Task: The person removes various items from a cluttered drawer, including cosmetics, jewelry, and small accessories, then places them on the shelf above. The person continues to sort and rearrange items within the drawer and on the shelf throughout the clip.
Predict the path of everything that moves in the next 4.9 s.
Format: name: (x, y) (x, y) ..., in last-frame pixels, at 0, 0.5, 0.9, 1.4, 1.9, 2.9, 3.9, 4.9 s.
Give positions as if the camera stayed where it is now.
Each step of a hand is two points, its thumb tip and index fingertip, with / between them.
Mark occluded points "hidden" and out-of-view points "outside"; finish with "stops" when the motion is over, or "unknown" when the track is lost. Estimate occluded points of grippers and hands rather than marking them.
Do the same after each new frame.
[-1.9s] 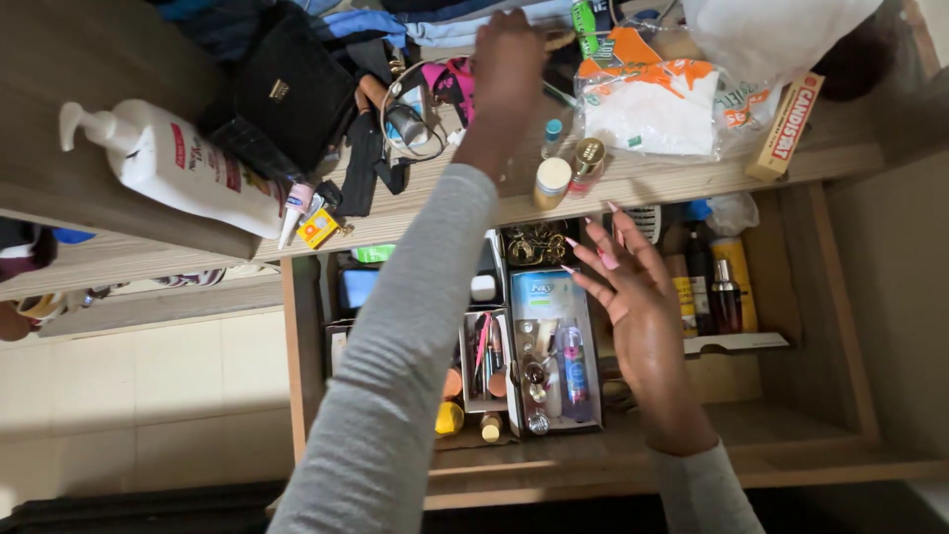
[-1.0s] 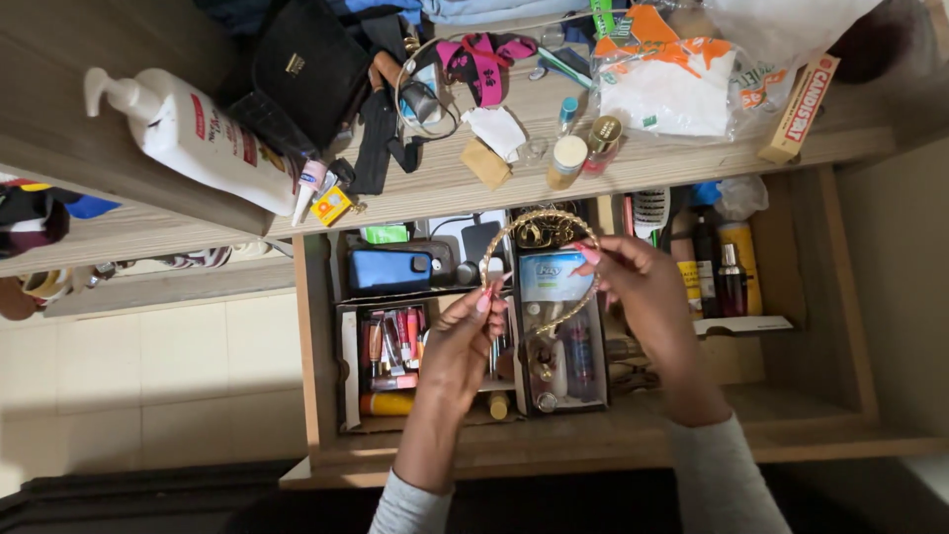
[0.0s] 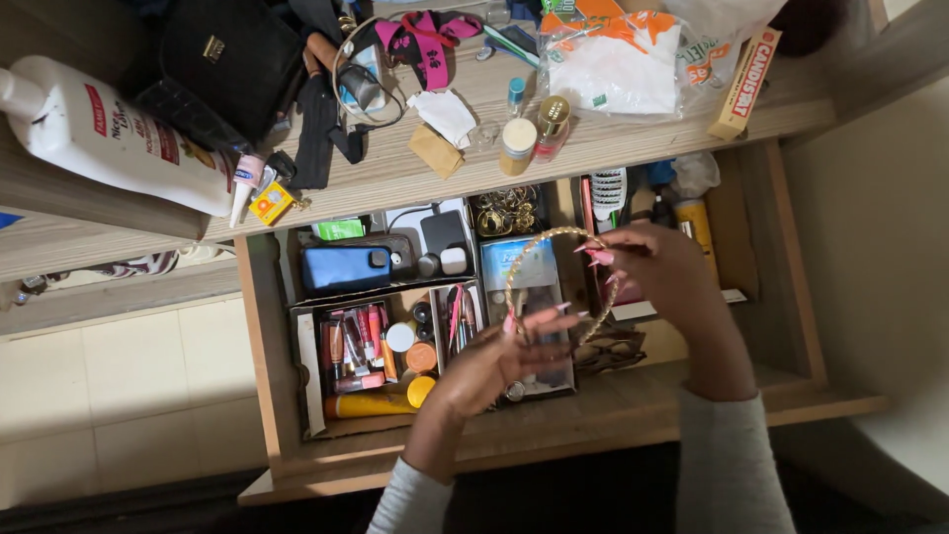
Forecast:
gold twisted choker: (560, 289) (596, 283) (648, 260) (674, 240) (658, 228) (760, 231) (740, 236) (723, 245)
left hand: (513, 318)/(563, 311) (585, 353)/(586, 342) (652, 316)/(634, 276) (633, 263)/(622, 249) (614, 241)/(611, 237) (720, 285)/(729, 252) (717, 204)/(724, 209) (694, 225)/(700, 215)
right hand: (601, 259)/(601, 244) (625, 250)/(611, 215) (676, 284)/(675, 257) (710, 275)/(724, 241) (830, 229)/(821, 216) (775, 254)/(788, 243) (751, 261)/(751, 261) (748, 279)/(744, 278)

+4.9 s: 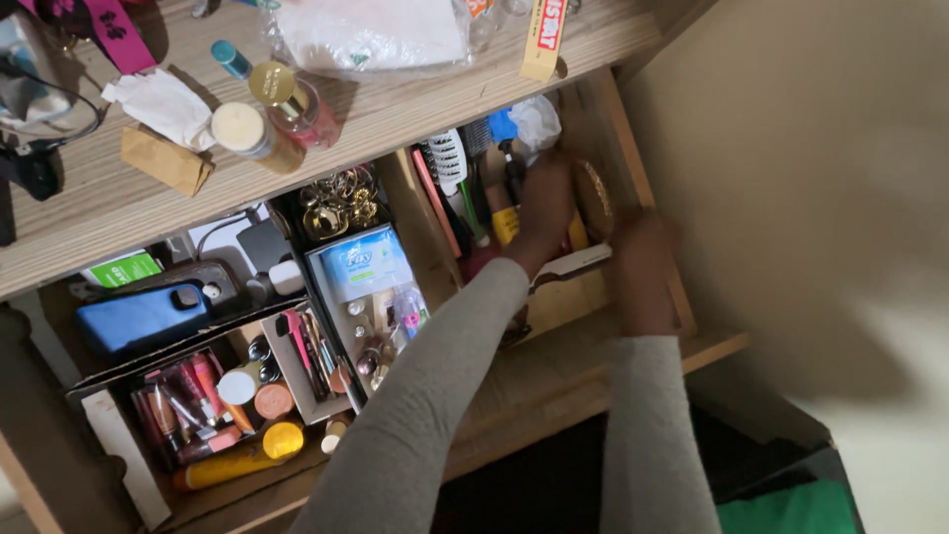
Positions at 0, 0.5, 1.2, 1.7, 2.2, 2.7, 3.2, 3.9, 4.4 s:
white tissue: (160, 107) (160, 107) (160, 107) (160, 107) (205, 119) (201, 107) (145, 104) (168, 158) (226, 37)
folded brown paper: (165, 160) (165, 160) (165, 160) (165, 160) (165, 160) (198, 167) (171, 174) (188, 201) (243, 79)
left hand: (562, 180)/(566, 167) (603, 190)/(603, 162) (513, 325)/(518, 295) (229, 304)/(217, 278) (174, 127)/(196, 88) (189, 173)/(196, 110) (127, 141)/(135, 102) (175, 201)/(160, 158) (237, 89)/(234, 70)
right hand: (620, 233)/(618, 230) (623, 217)/(618, 209) (596, 221)/(609, 207) (275, 312)/(238, 241) (297, 336)/(258, 281) (284, 338)/(259, 288) (269, 342)/(243, 296) (274, 344)/(245, 299) (271, 346)/(248, 306)

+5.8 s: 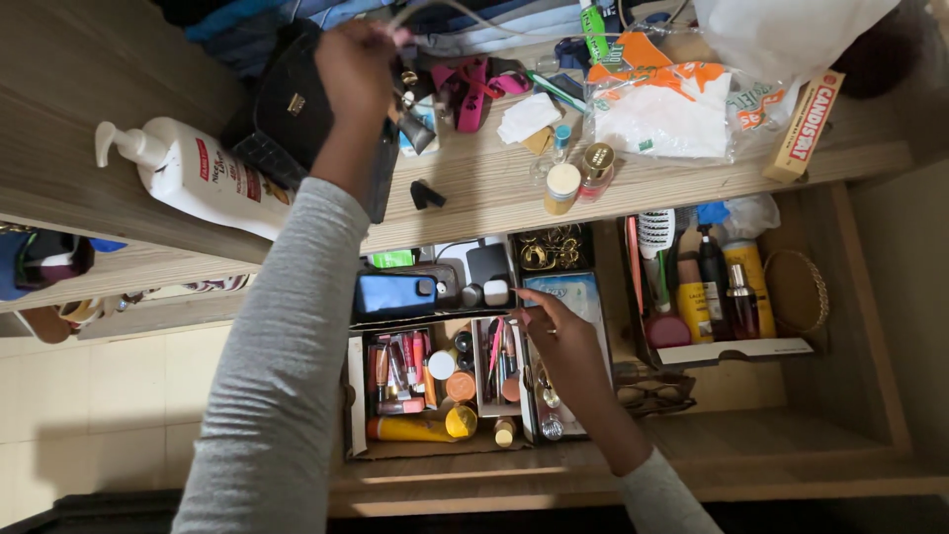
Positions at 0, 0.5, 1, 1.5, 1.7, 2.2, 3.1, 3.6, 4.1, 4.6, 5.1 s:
white charging cable: (430, 12) outside outside outside outside outside (517, 453) (431, 340) (457, 397) (424, 394) (427, 392)
short black USB cable: (397, 89) (305, 94) (66, 106) hidden outside outside outside (348, 457) (393, 468) (370, 444) (346, 419)
left hand: (409, 32)/(404, 31) outside outside unknown
right hand: (527, 311)/(518, 292) (531, 317)/(523, 282) (525, 296)/(599, 210) (289, 173)/(292, 226) (363, 218)/(311, 223) outside/(370, 405) (639, 331)/(608, 294) (599, 310)/(567, 296) (497, 353)/(476, 367) (452, 400)/(442, 390) (472, 374)/(463, 359)

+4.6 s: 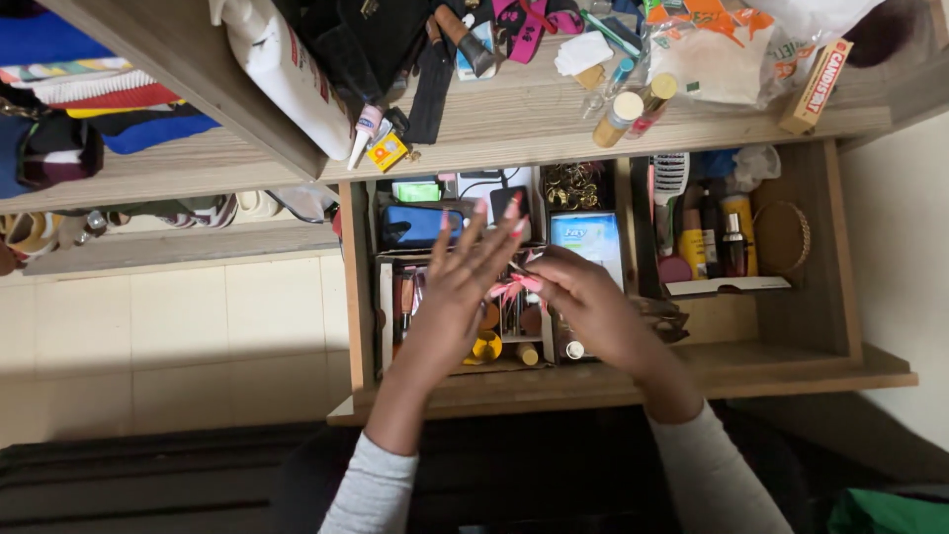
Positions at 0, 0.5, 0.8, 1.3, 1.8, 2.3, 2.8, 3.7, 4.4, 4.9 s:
white charging cable: (516, 270) (502, 279) (480, 274) (472, 268) (494, 265) (530, 291) (516, 271) (407, 199) (416, 196) (416, 196)
short black USB cable: (467, 312) (448, 286) (427, 279) (413, 281) (474, 295) (522, 306) (469, 291) (374, 265) (359, 265) (413, 274)
left hand: (483, 284)/(523, 232) (430, 241)/(445, 263) (412, 243)/(419, 243) (397, 241)/(433, 226) (475, 295)/(505, 249) (517, 301)/(524, 292) (533, 328)/(536, 316) (368, 256)/(385, 246) (351, 262)/(357, 244) (440, 255)/(452, 238)
right hand: (535, 280)/(520, 275) (538, 269)/(527, 258) (514, 297)/(515, 272) (511, 295)/(510, 301) (531, 287)/(539, 298) (544, 252)/(529, 272) (488, 285)/(507, 274) (409, 207)/(411, 177) (431, 219)/(432, 207) (463, 223)/(456, 226)

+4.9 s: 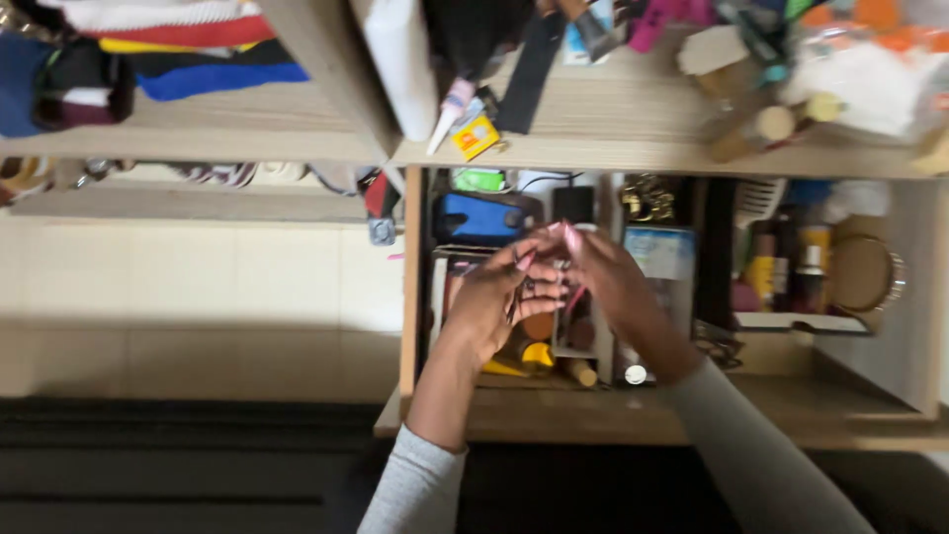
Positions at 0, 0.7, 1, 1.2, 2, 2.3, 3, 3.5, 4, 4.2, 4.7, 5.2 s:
short black USB cable: (522, 289) (616, 300) (595, 285) (583, 279) (482, 181) stops
small black strap: hidden hidden hidden hidden hidden hidden (580, 255) (599, 245) (664, 135) (652, 98) (650, 85) (650, 85)
brown and grey foundation tube: (586, 25) (586, 25) (586, 25) (586, 25) (586, 25) (586, 25) (586, 25) (586, 25) (586, 25) (586, 25) (567, 0) outside
left hand: (525, 260)/(539, 241) (582, 299)/(590, 285) (574, 277)/(570, 264) (562, 274)/(555, 260) (400, 250)/(397, 226) (397, 249)/(395, 225) (561, 256)/(562, 238) (553, 257)/(570, 236) (500, 234)/(524, 211) (485, 232)/(510, 216) (466, 224)/(496, 211) (466, 223)/(495, 207)
right hand: (567, 229)/(548, 229) (641, 278)/(640, 270) (620, 285)/(615, 272) (584, 301)/(581, 280) (473, 214)/(478, 183) (468, 218)/(462, 214) (599, 260)/(610, 240) (617, 248)/(612, 226) (677, 132)/(688, 115) (673, 86)/(656, 72) (544, 42)/outside (583, 16)/(591, 20)

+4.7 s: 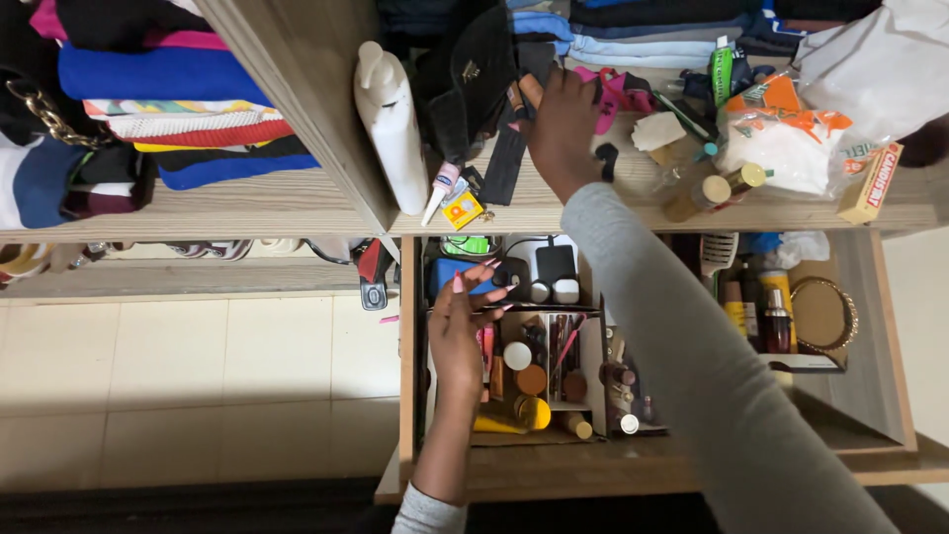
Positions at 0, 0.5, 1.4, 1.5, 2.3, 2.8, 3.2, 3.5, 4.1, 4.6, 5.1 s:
brown and grey foundation tube: (532, 92) (555, 90) (599, 284) (588, 283) (498, 290) (485, 290) (469, 294) (459, 300) (498, 315) (489, 311) (510, 354)
dark makeup pencil: hidden hidden hidden hidden hidden (485, 129) (506, 144) (522, 230) (543, 262) (491, 264) (489, 301)
small brown concealer tube: (515, 98) (515, 98) (515, 98) (515, 98) (515, 98) (515, 98) (515, 98) (515, 98) (515, 98) (525, 85) (592, 311)
left hand: (457, 283)/(483, 269) (457, 281)/(482, 266) (549, 322)/(553, 293) (544, 319)/(547, 292) (532, 299)/(521, 281) (509, 293)/(514, 303) (492, 295)/(495, 279) (496, 312)/(475, 250) (519, 303)/(524, 283) (509, 294)/(508, 272) (519, 323)/(527, 297)
right hand: (515, 124)/(554, 72) (547, 103)/(553, 106) (598, 279)/(618, 238) (596, 276)/(609, 238) (506, 118)/(513, 115) (485, 107)/(497, 111) (533, 134)/(518, 132) (559, 217)/(542, 195) (560, 104)/(559, 93) (543, 90)/(541, 78) (639, 336)/(625, 339)

